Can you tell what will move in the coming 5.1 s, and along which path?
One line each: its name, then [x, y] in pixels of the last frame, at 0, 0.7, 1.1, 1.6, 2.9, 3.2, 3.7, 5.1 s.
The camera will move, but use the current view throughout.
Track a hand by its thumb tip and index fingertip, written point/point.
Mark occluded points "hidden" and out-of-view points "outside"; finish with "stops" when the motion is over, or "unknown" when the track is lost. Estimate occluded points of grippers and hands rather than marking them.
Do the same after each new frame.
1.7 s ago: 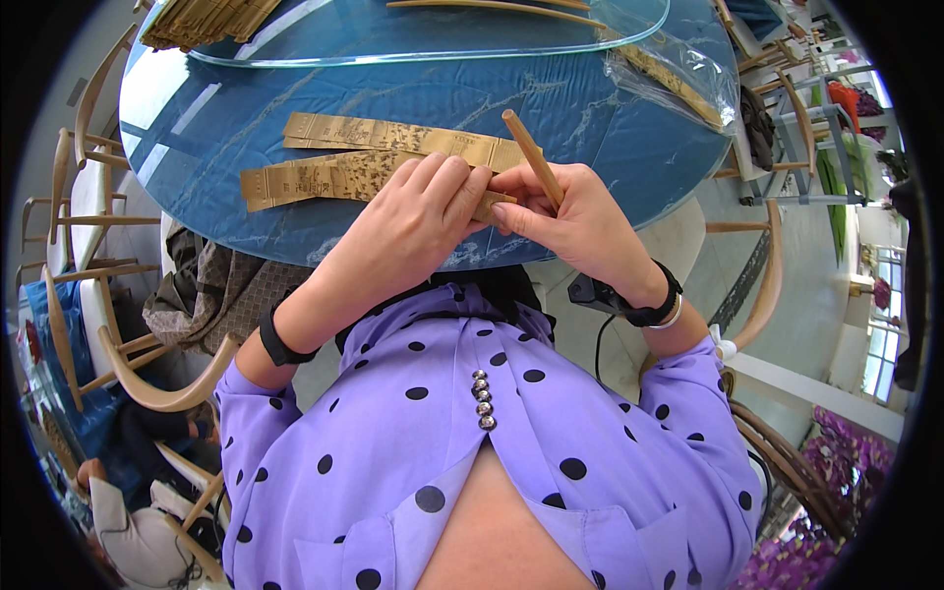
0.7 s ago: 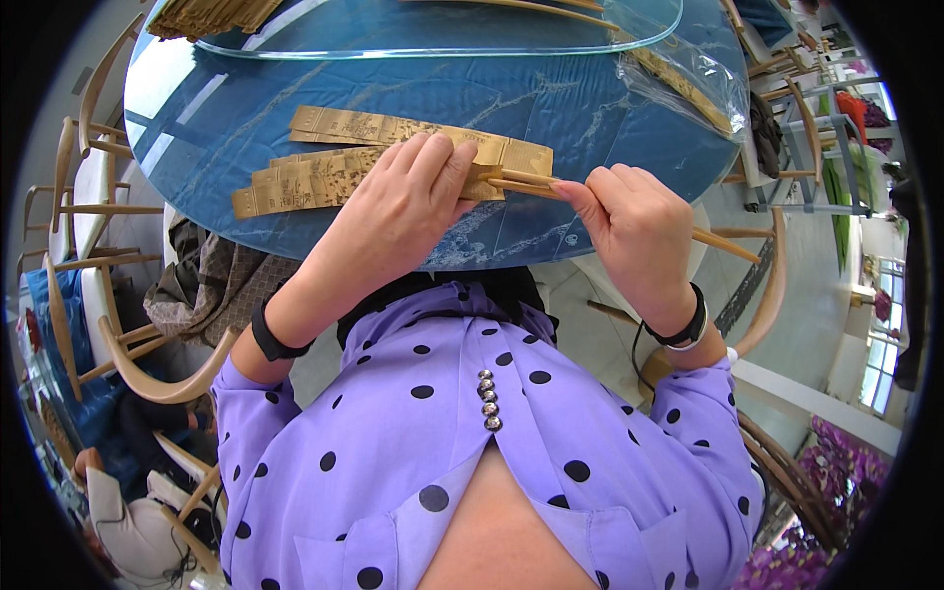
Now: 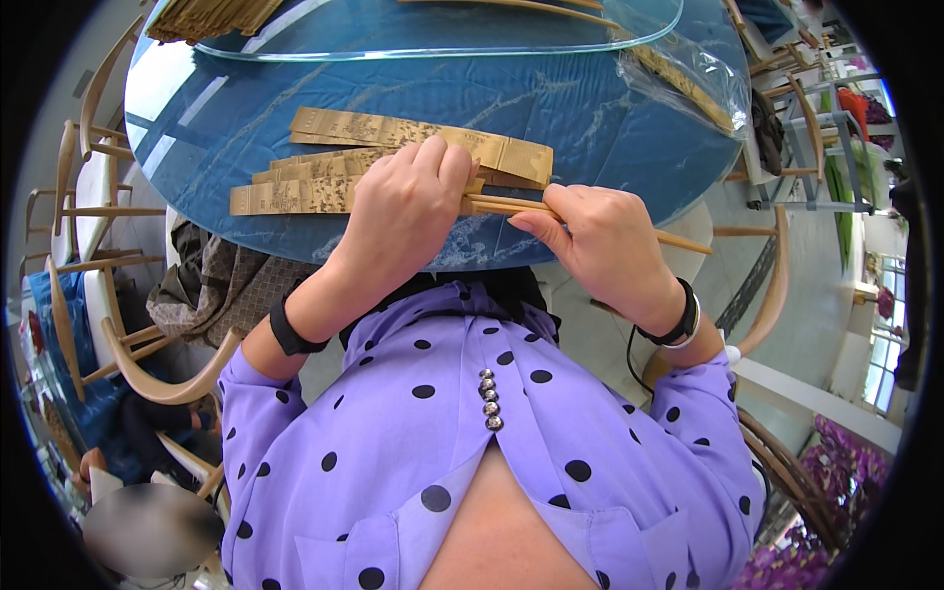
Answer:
gold paper chopstick sleeve: [351, 196] [349, 191] [418, 141] [200, 149] [198, 80] [212, 74] [221, 105] [209, 102]
pair of wooden chopsticks: [575, 217] [574, 211] [583, 200] [434, 209] [465, 206] [459, 207] [453, 225] [438, 218]
left hand: [463, 175]/[449, 175] [470, 189]/[463, 191] [451, 184]/[443, 160] [246, 161]/[287, 141] [263, 118]/[303, 126] [306, 126]/[334, 141] [275, 142]/[354, 146] [254, 138]/[298, 144]
right hand: [514, 225]/[562, 224] [503, 225]/[551, 216] [498, 199]/[546, 195] [452, 246]/[456, 197] [495, 261]/[493, 235] [483, 255]/[481, 233] [460, 257]/[454, 223] [466, 259]/[486, 264]

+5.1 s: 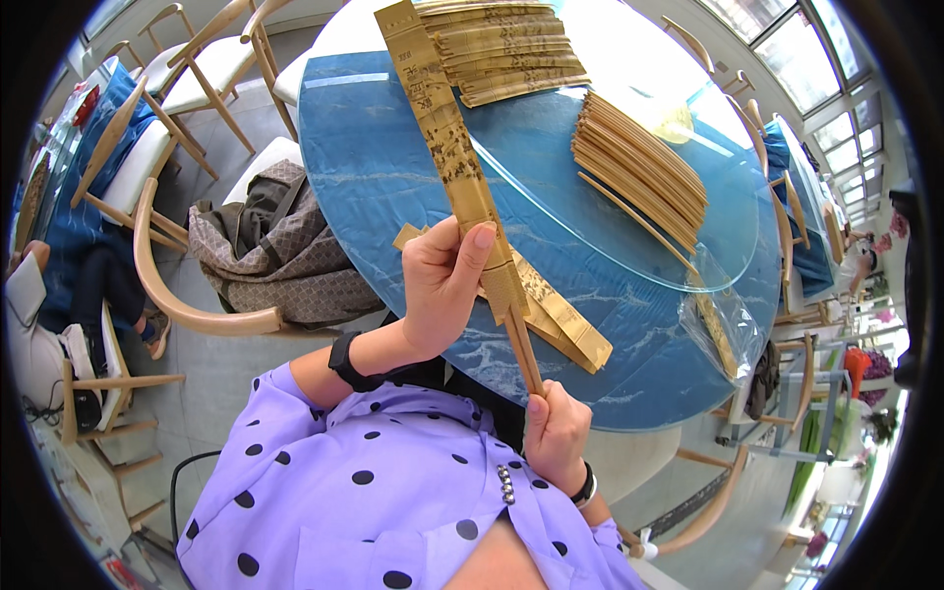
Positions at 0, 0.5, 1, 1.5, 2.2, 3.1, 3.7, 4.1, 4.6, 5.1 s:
gold paper chopstick sleeve: [456, 159] [463, 165] [468, 186] [488, 197] [488, 185] [503, 202] [514, 217] [526, 221] [524, 251] [539, 238]
left hand: [473, 222]/[490, 249] [470, 217]/[485, 259] [474, 237]/[483, 273] [474, 222]/[490, 254] [490, 187]/[515, 224] [508, 210]/[522, 248] [518, 234]/[524, 270] [530, 222]/[528, 261] [528, 244]/[527, 282] [536, 269]/[537, 297]
right hand: [530, 393]/[533, 402] [517, 386]/[530, 401] [515, 385]/[526, 398] [519, 382]/[530, 396] [503, 385]/[521, 381] [510, 374]/[534, 356] [511, 382]/[518, 369] [507, 383]/[515, 366] [504, 398]/[505, 383] [512, 384]/[514, 353]

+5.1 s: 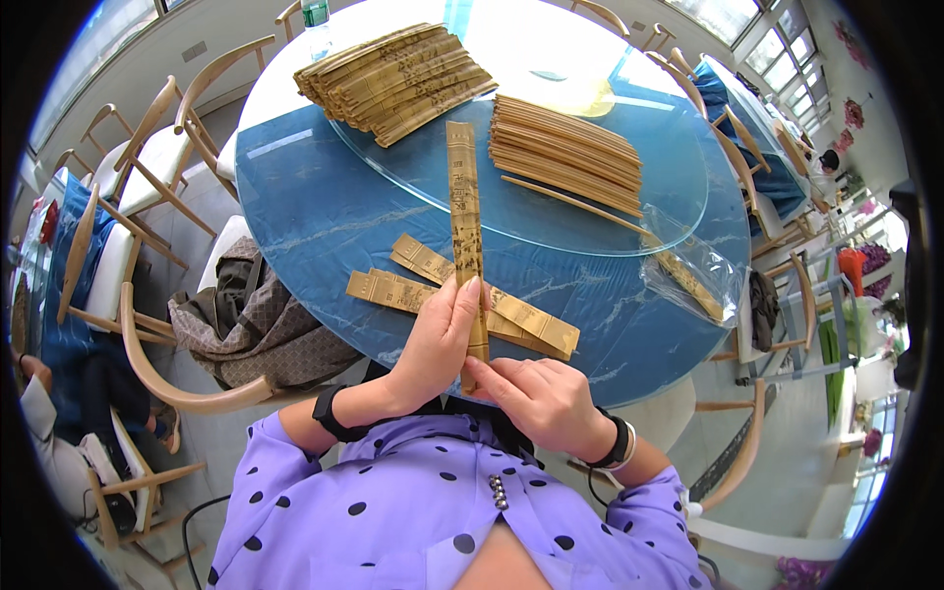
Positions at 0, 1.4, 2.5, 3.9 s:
gold paper chopstick sleeve: [491, 299] [491, 299] [491, 299] [474, 313]
pair of wooden chopsticks: [578, 204] [575, 204] [552, 300] [600, 349]
left hand: [472, 280]/[483, 305] [408, 116]/[408, 103] [436, 311]/[449, 239] [504, 354]/[506, 348]
right hand: [484, 391]/[472, 362] [575, 205]/[580, 189] [554, 310]/[573, 295] [570, 352]/[565, 362]

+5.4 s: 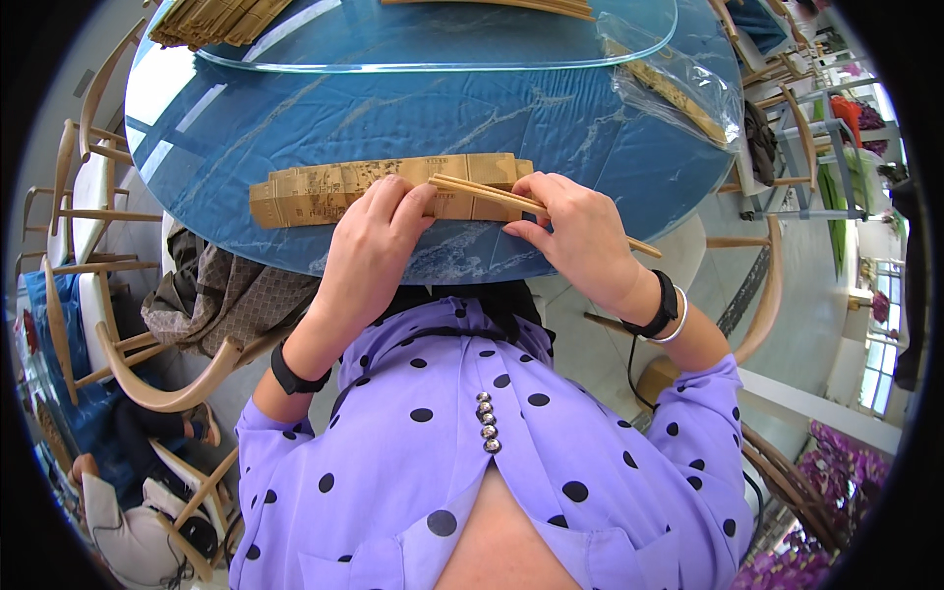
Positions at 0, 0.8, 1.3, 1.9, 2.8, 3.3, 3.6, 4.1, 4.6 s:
gold paper chopstick sleeve: [386, 195] [379, 187] [365, 218] [358, 225] [337, 199] [333, 194] [344, 171] [292, 178] [249, 184]
pair of wooden chopsticks: [543, 209] [553, 193] [551, 190] [535, 192] [605, 212] [597, 222] [572, 226] [481, 246] [462, 244]
left hand: [427, 221]/[426, 198] [493, 263]/[490, 194] [479, 281]/[462, 206] [487, 263]/[452, 225] [441, 227]/[408, 171] [458, 227]/[418, 159] [383, 270]/[389, 233] [363, 210]/[375, 248] [271, 196]/[331, 189]
right hand: [511, 228]/[526, 202] [504, 237]/[491, 229] [497, 239]/[488, 229] [480, 242]/[480, 232] [548, 223]/[597, 200] [524, 231]/[565, 217] [514, 230]/[548, 214] [450, 258]/[471, 223] [452, 265]/[455, 224]

